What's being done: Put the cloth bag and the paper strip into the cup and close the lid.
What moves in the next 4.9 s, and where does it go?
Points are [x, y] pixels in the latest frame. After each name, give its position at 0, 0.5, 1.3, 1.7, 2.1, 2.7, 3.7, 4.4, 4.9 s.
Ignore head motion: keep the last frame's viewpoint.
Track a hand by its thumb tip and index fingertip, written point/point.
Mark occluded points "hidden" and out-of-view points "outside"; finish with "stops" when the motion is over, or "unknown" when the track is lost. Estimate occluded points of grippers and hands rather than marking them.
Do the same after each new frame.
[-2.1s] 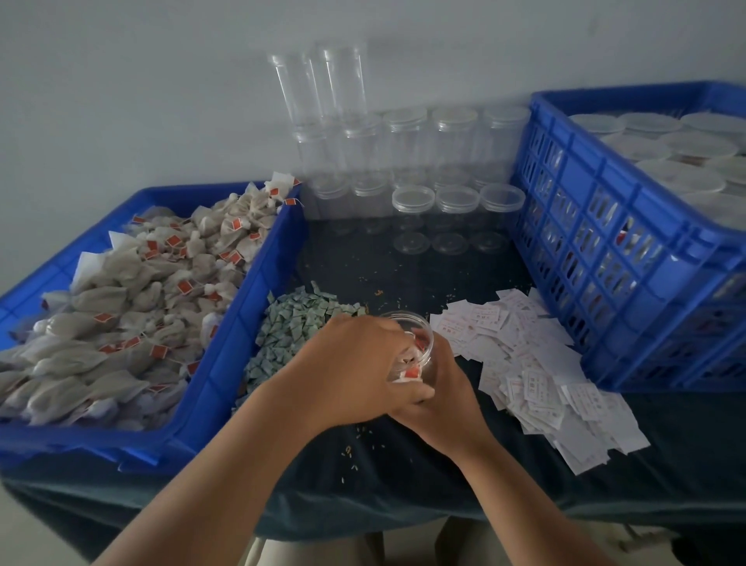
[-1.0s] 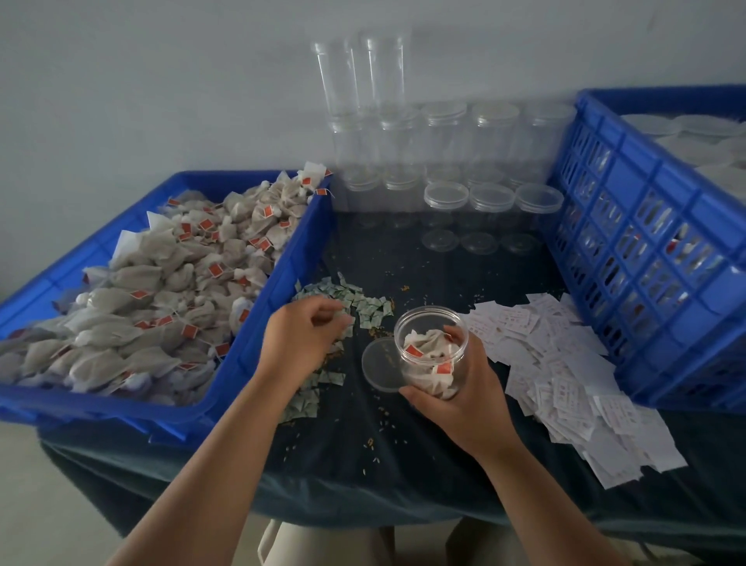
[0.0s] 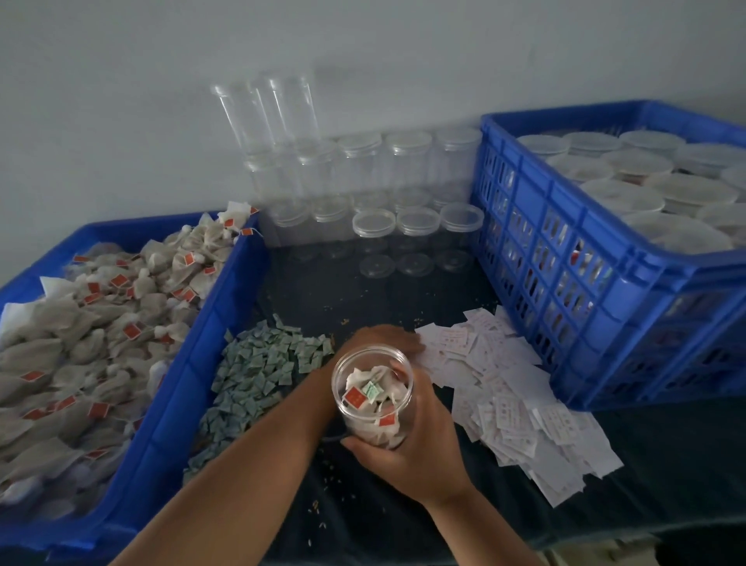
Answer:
clear plastic jar: [375, 398] [378, 394] [380, 392] [387, 393] [370, 406] [387, 408] [374, 424] [383, 404] [375, 415]
clear round lid: [321, 422] [321, 422] [321, 422] [317, 409] [300, 383] [363, 394] [356, 397] [365, 387] [358, 386]
bunch of white cloth bags with red tags: [375, 405] [376, 404] [376, 407] [381, 411] [365, 424] [378, 426] [372, 447] [374, 442] [376, 439]
white printed paper slip: hidden [402, 328] [376, 391] [383, 392] [362, 408] hidden hidden hidden hidden
right hand: [343, 437]/[384, 360] [345, 438]/[384, 360] [348, 438]/[387, 364] [352, 441]/[387, 370] [334, 452]/[374, 365] [341, 453]/[365, 384] [331, 463]/[355, 394] [335, 453]/[359, 379] [331, 449]/[358, 388]

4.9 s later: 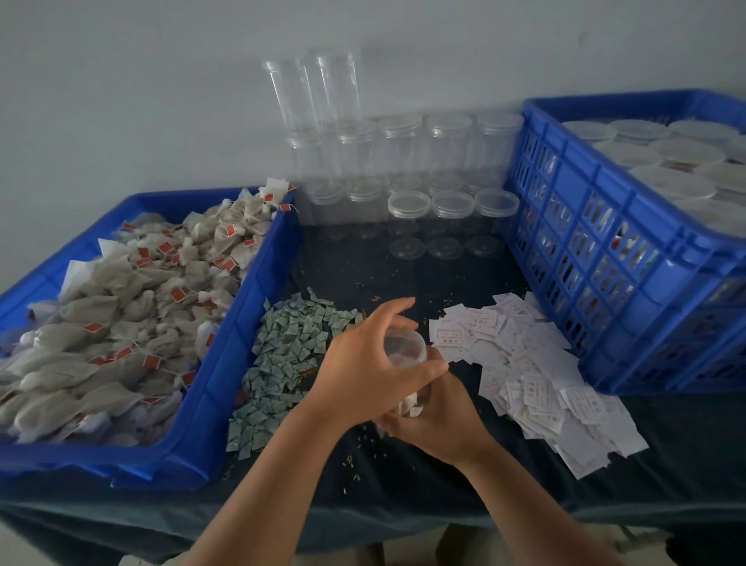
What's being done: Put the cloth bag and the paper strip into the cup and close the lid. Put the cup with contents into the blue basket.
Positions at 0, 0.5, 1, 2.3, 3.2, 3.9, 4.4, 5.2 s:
clear plastic jar: [408, 383] [404, 386] outside [587, 77] [573, 126] stops
clear round lid: [401, 349] [409, 364] outside [603, 40] [575, 116] stops
clear plastic jar: [408, 229] [408, 229] [408, 229] [408, 229] [408, 229] [408, 229] [408, 229] [441, 355]
clear round lid: [409, 203] [409, 203] [409, 203] [409, 203] [409, 203] [409, 203] [409, 203] [442, 322]
bunch of white cloth bags with red tags: [410, 403] [508, 348] [702, 240] [581, 95] hidden hidden hidden hidden
left hand: [444, 362]/[417, 296] [412, 309]/[411, 313] outside [706, 176]/[702, 184] [705, 159]/[684, 184] [421, 329]/[414, 339] [411, 325]/[400, 343] [401, 322]/[396, 342]
right hand: [369, 409]/[394, 356] [381, 411]/[403, 316] [704, 214]/outside [564, 83]/[605, 33] [568, 55]/[568, 67] [434, 219]/[430, 223] [386, 226]/[393, 195] [404, 355]/[473, 290]

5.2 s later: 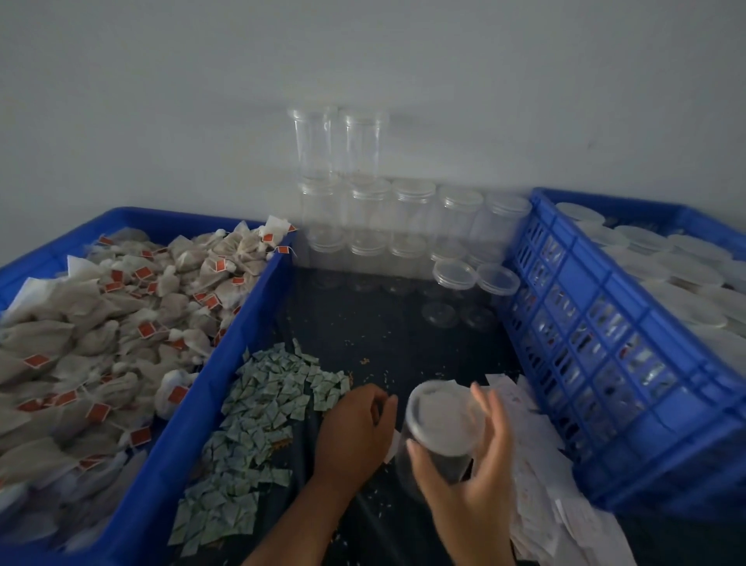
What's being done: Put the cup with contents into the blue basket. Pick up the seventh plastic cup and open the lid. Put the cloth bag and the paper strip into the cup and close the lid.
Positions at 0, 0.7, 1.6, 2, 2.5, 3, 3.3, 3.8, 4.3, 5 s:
clear plastic jar: [436, 449] [440, 463] [424, 500] [416, 497] [444, 453] [436, 455] [440, 453] [435, 454] [409, 463] [396, 468]
clear round lid: [445, 417] [449, 449] [426, 476] [414, 490] [333, 413] [346, 454] stops
bunch of white cloth bags with red tags: hidden hidden hidden hidden hidden hidden hidden hidden [240, 301] [404, 430]
left hand: [392, 398]/[385, 419] [469, 402]/[468, 396] [475, 496]/[404, 410] [442, 549]/[455, 455] [347, 381]/[335, 385] [368, 468]/[329, 387] [253, 337]/[263, 335] [178, 393]/[173, 386] [220, 298]/[232, 292] [396, 406]/[408, 411]
right hand: [400, 451]/[482, 386] [397, 488]/[445, 420] [372, 522]/[415, 445] [370, 530]/[411, 448] [410, 492]/[462, 439] [398, 498]/[443, 445] [403, 508]/[438, 440] [401, 505]/[431, 435] [374, 528]/[413, 449] [373, 527]/[411, 452]

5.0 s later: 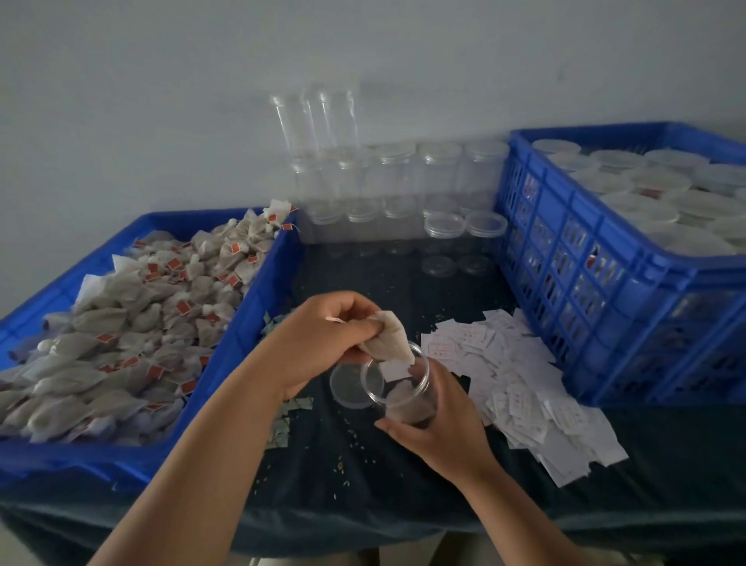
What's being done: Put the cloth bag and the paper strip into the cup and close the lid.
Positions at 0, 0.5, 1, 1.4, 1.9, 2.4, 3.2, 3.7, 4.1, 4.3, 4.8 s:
clear plastic jar: [400, 387] [411, 383] [411, 382] [408, 385] [401, 381] [404, 380] [412, 380] stops
bunch of white cloth bags with red tags: [387, 338] [411, 394] [415, 399] [410, 400] [404, 398] [410, 396] [417, 402] [417, 405] [419, 405] [420, 405] hidden
bunch of white cloth bags with red tags: hidden hidden hidden hidden [197, 326] [278, 254] [394, 356] [400, 349] [402, 353] [406, 362] [416, 386]
left hand: [380, 322]/[388, 323] [411, 360]/[408, 345] [247, 287]/[249, 296] [197, 375]/[183, 352] [193, 291]/[200, 304] [256, 231]/[266, 233] [393, 339]/[400, 343] [406, 324]/[398, 323] [391, 318]/[404, 293] [414, 343]/[411, 332] [423, 348]/[428, 384]
right hand: [377, 423]/[403, 365] [384, 413]/[410, 362] [384, 421]/[405, 369] [386, 430]/[401, 372] [375, 421]/[401, 364] [380, 420]/[401, 366] [389, 409]/[412, 362] stops

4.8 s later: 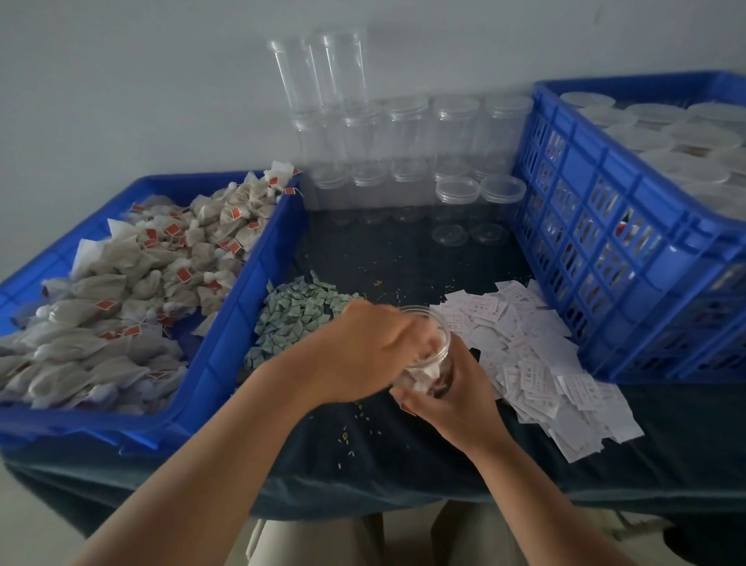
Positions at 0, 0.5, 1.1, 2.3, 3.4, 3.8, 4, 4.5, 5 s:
clear plastic jar: [422, 355] [417, 351] [419, 353] [439, 341] [421, 357] [422, 370] [422, 372] [423, 373] [416, 386]
clear round lid: [362, 357] [362, 357] [362, 357] [362, 357] [372, 310] [414, 346] stops
bunch of white cloth bags with red tags: hidden hidden hidden hidden [414, 401] hidden hidden hidden [409, 418]
bunch of white cloth bags with red tags: [424, 359] [419, 350] [423, 349] [443, 337] [427, 356] hidden hidden hidden [422, 389]
white printed paper slip: hidden hidden hidden [436, 287] [423, 345] hidden hidden hidden hidden
left hand: [433, 320]/[438, 358] [311, 342]/[307, 338] [406, 311]/[405, 312] [424, 283]/[433, 276] [401, 309]/[387, 284] [455, 384]/[440, 311] [454, 389]/[440, 323] [463, 350]/[452, 309] [441, 362]/[456, 319]
right hand: [392, 383]/[416, 340] [394, 382]/[421, 335] [395, 382]/[420, 337] [410, 365]/[443, 333] [396, 378]/[421, 336] [392, 398]/[407, 360] [394, 400]/[405, 357] [384, 396]/[404, 347] [393, 391]/[405, 345]

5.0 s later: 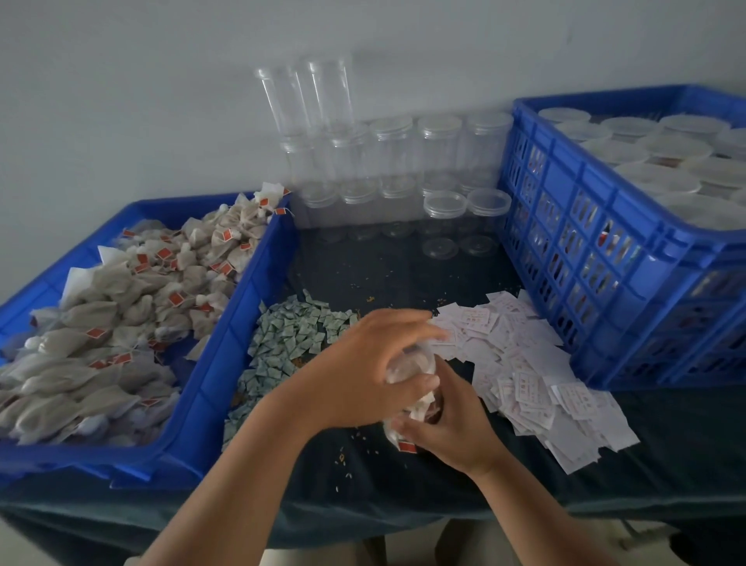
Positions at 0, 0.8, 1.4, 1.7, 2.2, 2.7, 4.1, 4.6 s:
clear plastic jar: [411, 403] [426, 400] [419, 390] [413, 388] [412, 400] [600, 283] [593, 115] hidden
clear round lid: [408, 364] [434, 357] [420, 351] [420, 347] [419, 365] [666, 239] [594, 103] hidden
bunch of white cloth bags with red tags: [406, 436] [412, 442] [401, 432] [392, 428] [394, 436] [555, 326] hidden hidden
bunch of white cloth bags with red tags: [417, 406] hidden hidden hidden hidden [584, 281] hidden hidden
white printed paper slip: hidden hidden [417, 343] [421, 341] [414, 348] [678, 213] hidden hidden
left hand: [434, 379]/[448, 334] [478, 367]/[445, 323] [451, 367]/[424, 303] [449, 366]/[433, 308] [473, 367]/[411, 283] [569, 158]/[565, 178] [720, 181]/[722, 181] [716, 185]/[727, 177]
right hand: [388, 409]/[399, 362] [395, 399]/[406, 376] [392, 409]/[412, 356] [388, 397]/[407, 355] [379, 418]/[417, 331] [603, 296]/[641, 183] [582, 119]/[603, 115] [576, 90]/[596, 87]

